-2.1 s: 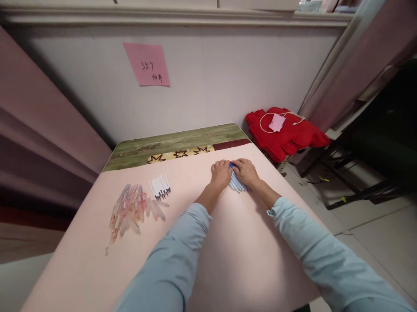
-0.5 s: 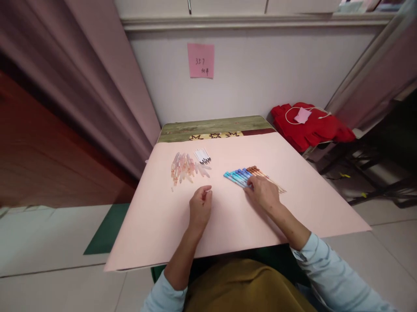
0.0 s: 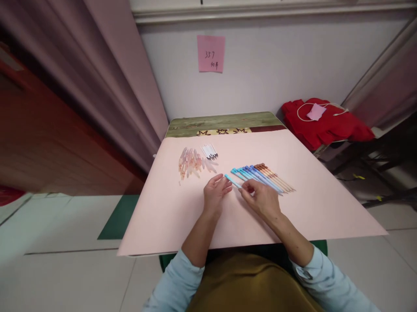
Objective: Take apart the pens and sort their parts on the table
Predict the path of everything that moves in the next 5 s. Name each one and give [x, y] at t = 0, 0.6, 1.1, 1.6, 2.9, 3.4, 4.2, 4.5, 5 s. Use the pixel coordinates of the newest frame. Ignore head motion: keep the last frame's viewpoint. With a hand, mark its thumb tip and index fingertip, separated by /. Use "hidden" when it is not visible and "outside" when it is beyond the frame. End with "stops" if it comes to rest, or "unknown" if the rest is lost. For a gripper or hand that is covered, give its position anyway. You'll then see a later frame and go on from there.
light blue pen: hidden hidden hidden hidden hidden hidden [242, 170] [229, 180] [216, 191]
light blue pen: [236, 184] [242, 188] [245, 191] [245, 191] [245, 191] [245, 191] [245, 191] hidden hidden
light blue pen caps: hidden hidden hidden hidden hidden [214, 179] [218, 179] [217, 173] [196, 190]
left hand: [226, 177]/[223, 176] [221, 176]/[219, 177] [219, 176]/[218, 175] [232, 166]/[229, 168] [234, 169]/[234, 169] [212, 171]/[214, 172] [221, 170]/[220, 170] [227, 166]/[225, 172] [199, 189]/[201, 190]
right hand: [242, 190]/[244, 191] [249, 192]/[250, 194] [249, 182]/[251, 183] [251, 181]/[252, 182] [252, 179]/[254, 180] [253, 178]/[253, 178] [249, 176]/[248, 176] [235, 184]/[234, 184] [221, 195]/[221, 197]

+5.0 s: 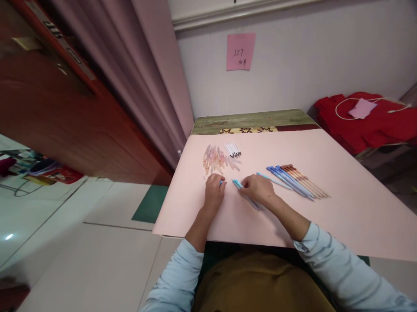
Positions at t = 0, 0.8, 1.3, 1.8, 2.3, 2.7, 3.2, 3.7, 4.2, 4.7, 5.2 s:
bunch of blue and brown pens: [296, 181] [296, 181] [296, 181] [298, 172] [296, 174] [289, 174] [286, 166] [249, 177] [242, 179] [277, 169] [292, 174]
light blue pen with pale barrel: hidden [241, 188] [245, 197] stops
light blue pen: [241, 186] [245, 188] [252, 196] stops
light blue pen: hidden hidden [262, 191] [271, 193] stops
left hand: [224, 183]/[226, 183] [204, 178]/[203, 179] [222, 169]/[223, 171] [211, 176]/[203, 169] [231, 173]/[222, 165] [235, 175]/[228, 168] [249, 172]/[245, 165] [247, 161]/[244, 169] [232, 163]/[227, 171] [227, 165]/[231, 161] [229, 165]/[229, 153]
right hand: [245, 191]/[245, 193] [247, 193]/[251, 192] [264, 185]/[268, 188] [295, 174]/[306, 170] [288, 184]/[295, 176] [285, 185]/[288, 179] [283, 178]/[286, 173] [250, 187]/[251, 179] [246, 186]/[247, 176] [278, 176]/[282, 172] [283, 163]/[287, 158]

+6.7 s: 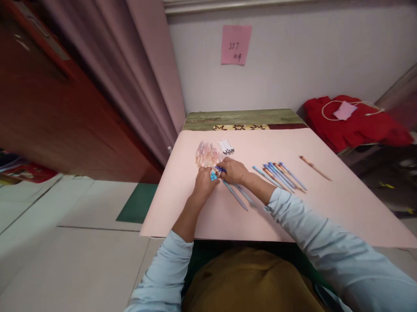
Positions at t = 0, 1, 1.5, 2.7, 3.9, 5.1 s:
light blue pen with pale barrel: [236, 197] [236, 197] [244, 198] [240, 200] [243, 193] [241, 190]
light blue pen: [246, 196] [246, 196] [250, 198] [268, 185] stops
brown pen: [315, 168] [310, 166] [267, 175] [270, 181] [270, 181] hidden
brown pen caps: [218, 173] [228, 175] [228, 175] [220, 175] [227, 173] [227, 173]
left hand: [217, 181]/[214, 172] [218, 185]/[220, 182] [240, 192]/[247, 193] [218, 178]/[215, 171] [249, 192]/[245, 187] [240, 178]/[241, 174]
right hand: [221, 173]/[217, 168] [314, 166]/[316, 169] [273, 181]/[273, 181] [228, 176]/[227, 170] [252, 202]/[256, 200] [245, 188]/[243, 195]

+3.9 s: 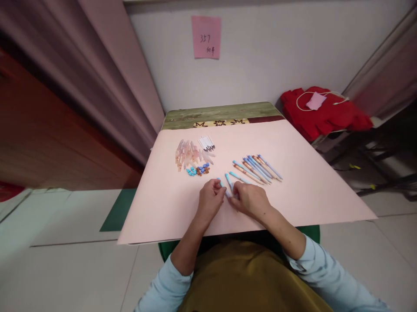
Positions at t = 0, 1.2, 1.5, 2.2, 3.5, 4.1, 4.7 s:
light blue pen with pale barrel: [223, 190] [219, 187] [215, 191] [215, 188] [210, 184] [208, 188] [205, 185]
left hand: [227, 189]/[223, 184] [214, 176]/[218, 172] [209, 181]/[211, 179] [210, 178]/[215, 178] [212, 179]/[211, 184] [206, 180]/[194, 170] [200, 178]/[188, 172]
right hand: [231, 198]/[235, 195] [220, 186]/[220, 193] [216, 188]/[211, 200] [215, 189]/[213, 200] [215, 191]/[218, 196] [217, 187]/[214, 199] [211, 184]/[209, 198]

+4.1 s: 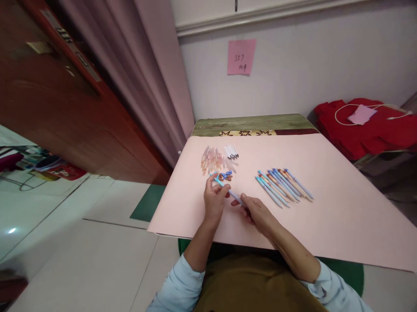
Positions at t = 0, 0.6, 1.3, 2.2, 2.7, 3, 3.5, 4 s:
light blue pen with pale barrel: [232, 193] [229, 190] [243, 191] [233, 189] stops
light blue pen top section: hidden [216, 182] [216, 181] [212, 185] [201, 178] [192, 179] [203, 178] [165, 178]
left hand: [230, 185]/[219, 174] [225, 182]/[213, 175] [224, 185]/[219, 175] [211, 181]/[211, 181] [198, 178]/[200, 178] [190, 179]/[191, 176] [206, 181]/[204, 183] [162, 177]/[162, 180]
right hand: [240, 194]/[236, 205] [235, 190]/[231, 203] [244, 192]/[245, 194] [234, 191]/[233, 188] [212, 204]/[211, 203] [209, 201]/[209, 199] [225, 192]/[226, 197] [190, 198]/[185, 194]

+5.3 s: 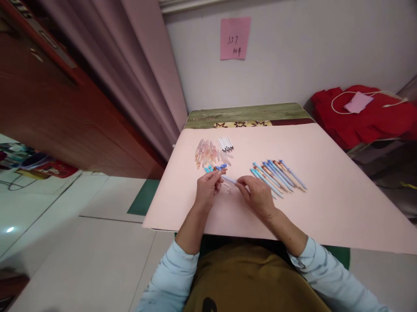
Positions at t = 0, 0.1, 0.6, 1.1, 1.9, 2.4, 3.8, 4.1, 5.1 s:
light blue pen: [261, 180] [261, 180] [261, 180] hidden hidden hidden [250, 175] [239, 184] [230, 177]
white ink refill: [224, 179] [222, 174] [221, 171] [226, 165] [228, 135] [231, 162] [235, 173] stops
left hand: [221, 171]/[223, 173] [210, 164]/[213, 167] [218, 158]/[216, 165] [226, 153]/[223, 161] [196, 162]/[194, 160] [196, 162]/[195, 160] [193, 182]/[189, 182] [198, 188]/[199, 186] [221, 180]/[221, 178]
right hand: [239, 184]/[239, 185] [244, 182]/[243, 184] [242, 180]/[243, 182] [231, 175]/[232, 178] [236, 147]/[234, 147] [241, 174]/[244, 179] [259, 188]/[261, 191] [250, 184]/[250, 185] [244, 167]/[247, 171]

